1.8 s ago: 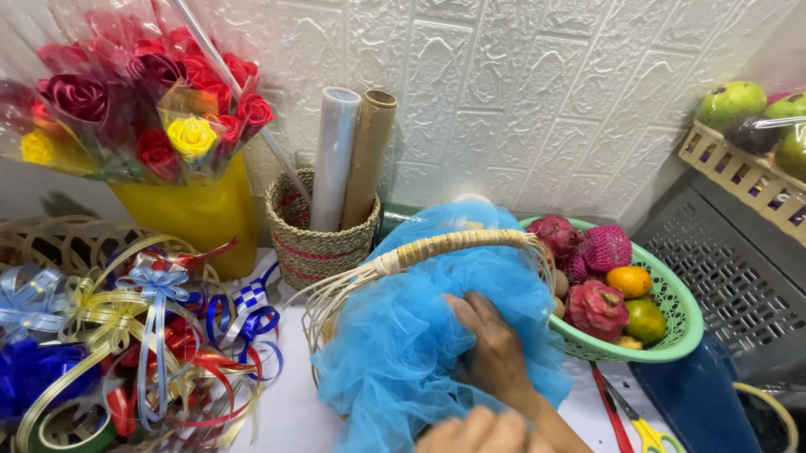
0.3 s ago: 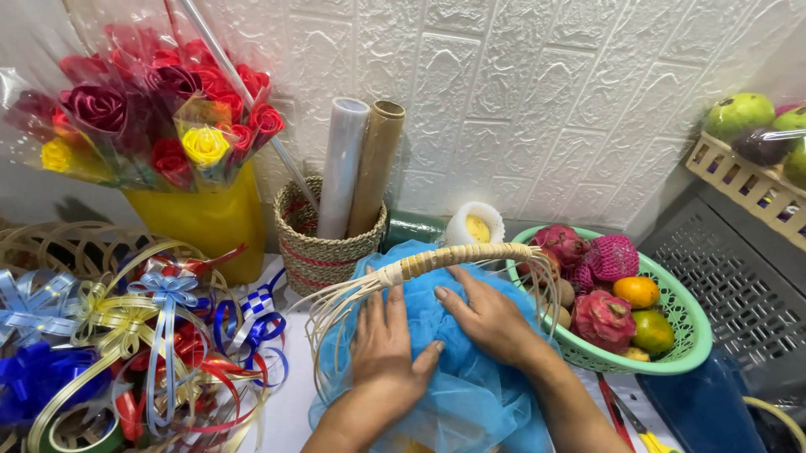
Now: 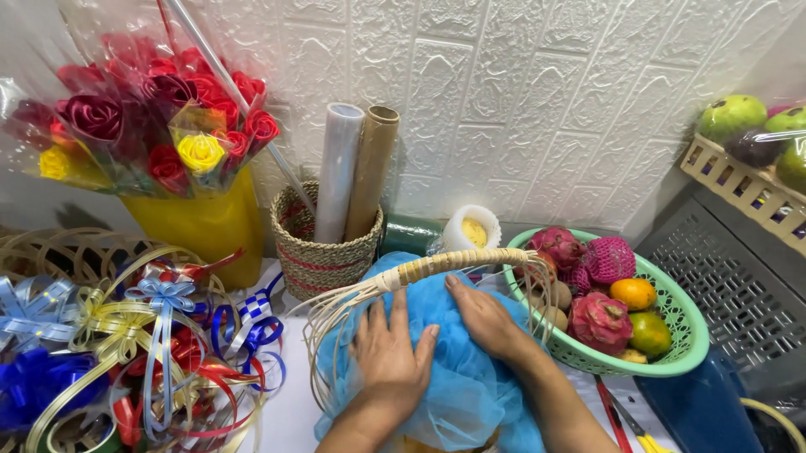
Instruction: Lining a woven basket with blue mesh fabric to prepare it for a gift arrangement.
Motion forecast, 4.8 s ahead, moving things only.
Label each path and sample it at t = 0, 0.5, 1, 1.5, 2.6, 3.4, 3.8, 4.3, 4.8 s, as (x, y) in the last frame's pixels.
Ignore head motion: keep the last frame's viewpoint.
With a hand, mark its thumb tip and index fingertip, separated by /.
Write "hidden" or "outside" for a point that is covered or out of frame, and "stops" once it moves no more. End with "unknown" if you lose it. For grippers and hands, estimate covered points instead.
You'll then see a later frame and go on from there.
blue mesh fabric: (441, 359) (439, 361) (435, 363) (409, 369) (411, 368) (416, 375) (417, 375) (406, 372) (409, 368)
left hand: (434, 325)/(399, 289) (429, 332)/(389, 290) (426, 326)/(390, 293) (410, 348)/(371, 311) (408, 352)/(367, 305) (412, 346)/(370, 305) (412, 349)/(372, 303) (411, 355)/(371, 310) (409, 351)/(367, 311)
right hand: (450, 278)/(441, 285) (437, 294)/(438, 293) (437, 278)/(435, 303) (413, 297)/(425, 322) (384, 288)/(404, 307) (417, 298)/(436, 286) (426, 296)/(440, 311) (394, 295)/(378, 283) (378, 309)/(375, 308)

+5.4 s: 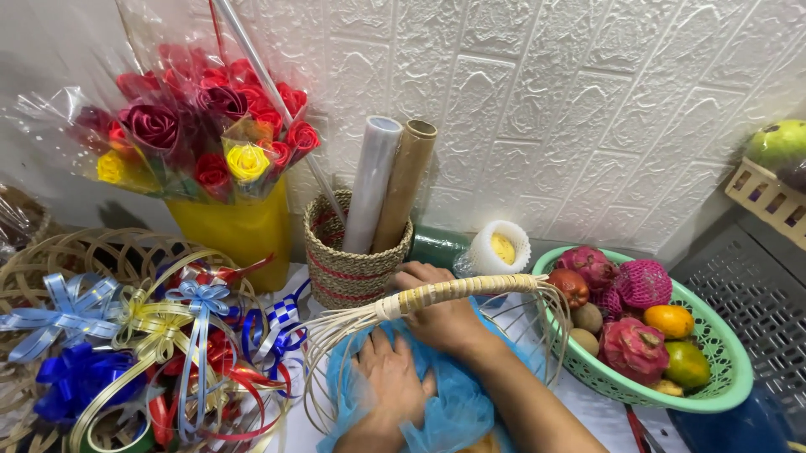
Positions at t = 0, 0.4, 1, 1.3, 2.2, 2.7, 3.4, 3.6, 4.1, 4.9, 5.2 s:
right hand: (405, 308)/(390, 299) (357, 333)/(359, 352) (354, 356)/(364, 362) (361, 351)/(362, 345) (347, 388)/(343, 388) (353, 392)/(348, 370) (412, 427)/(379, 417) (395, 442)/(381, 415) (372, 407)/(374, 405) (362, 420)/(361, 415) (385, 416)/(361, 413)

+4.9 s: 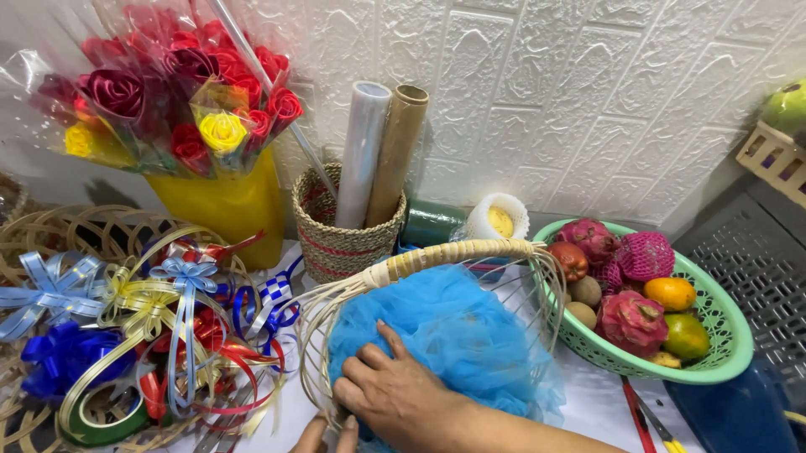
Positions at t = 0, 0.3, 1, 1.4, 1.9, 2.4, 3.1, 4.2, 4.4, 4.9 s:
right hand: (355, 400)/(355, 395) (379, 396)/(355, 394) (389, 409)/(368, 401) outside (427, 440)/(425, 434) (421, 438)/(425, 428) outside/(493, 449) outside/(472, 446) outside/(481, 450) outside

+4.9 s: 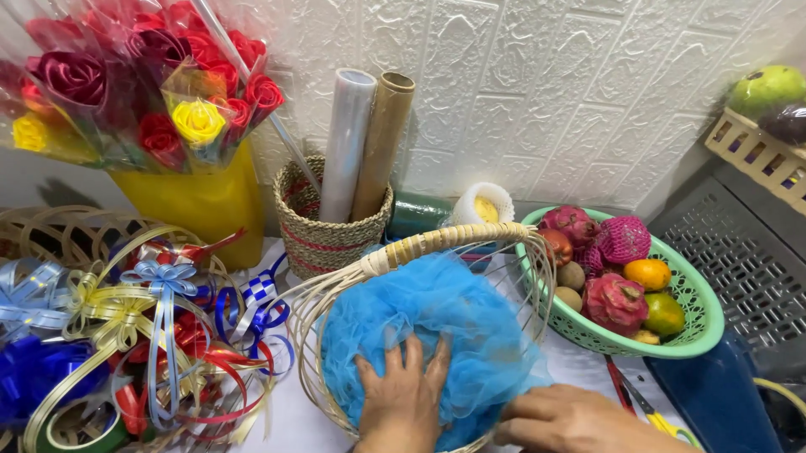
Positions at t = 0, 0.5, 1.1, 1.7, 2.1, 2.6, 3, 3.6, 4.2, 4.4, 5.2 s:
left hand: (454, 427)/(446, 336) (454, 430)/(445, 336) (462, 435)/(447, 340) (457, 424)/(460, 351) (468, 419)/(459, 349) (439, 380)/(439, 345) (443, 384)/(457, 338) (450, 371)/(451, 355) (443, 370)/(454, 347) (441, 368)/(457, 340) (440, 374)/(452, 343)
right hand: outside/(493, 442) (511, 387)/(519, 397) (498, 395)/(507, 390) (499, 401)/(510, 391) (491, 405)/(495, 390) (397, 348)/(380, 323) (349, 339)/(347, 318) (340, 337)/(338, 320) (376, 290)/(386, 286) (368, 282)/(374, 275) (398, 298)/(415, 271)

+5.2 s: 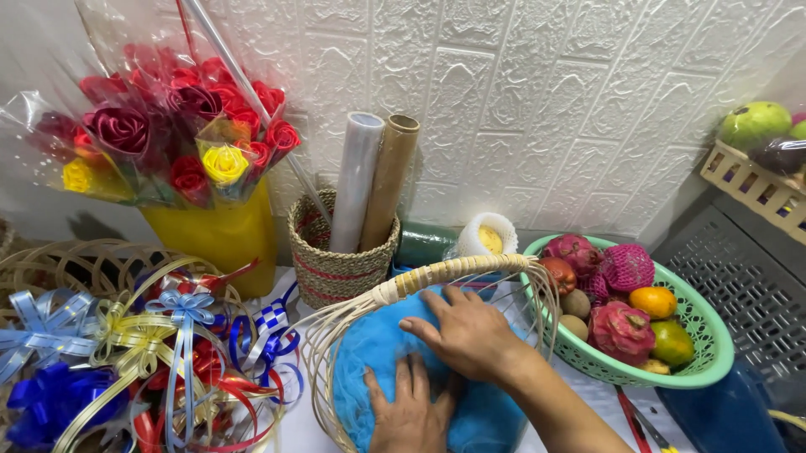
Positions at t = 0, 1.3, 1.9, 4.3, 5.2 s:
left hand: (448, 405)/(460, 372) (462, 440)/(447, 332) (446, 443)/(420, 348) unknown
right hand: (406, 327)/(422, 300) (405, 334)/(421, 320) (391, 315)/(389, 304) (357, 400)/(361, 398) outside

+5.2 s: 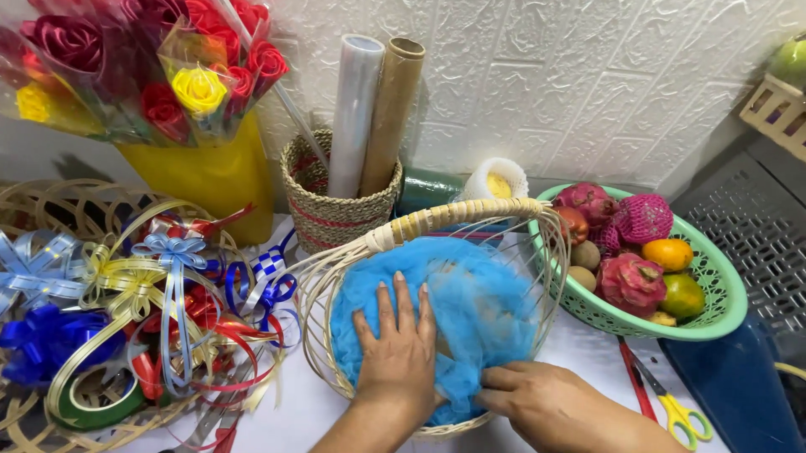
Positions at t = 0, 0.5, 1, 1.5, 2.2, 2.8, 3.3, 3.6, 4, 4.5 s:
left hand: (448, 400)/(424, 287) (445, 368)/(426, 303) (420, 345)/(426, 279) (435, 355)/(431, 297) (438, 360)/(432, 298) (434, 363)/(433, 308) (433, 361)/(429, 328) (433, 361)/(433, 312) (431, 361)/(428, 323) (434, 360)/(429, 329)
right hand: (509, 411)/(488, 413) (493, 404)/(485, 406) (441, 355)/(428, 334) (448, 327)/(447, 290) (442, 271)/(461, 262) (444, 262)/(459, 258) (396, 261)/(407, 267) (395, 248)/(419, 270) (397, 247)/(417, 251) (379, 262)/(394, 278)

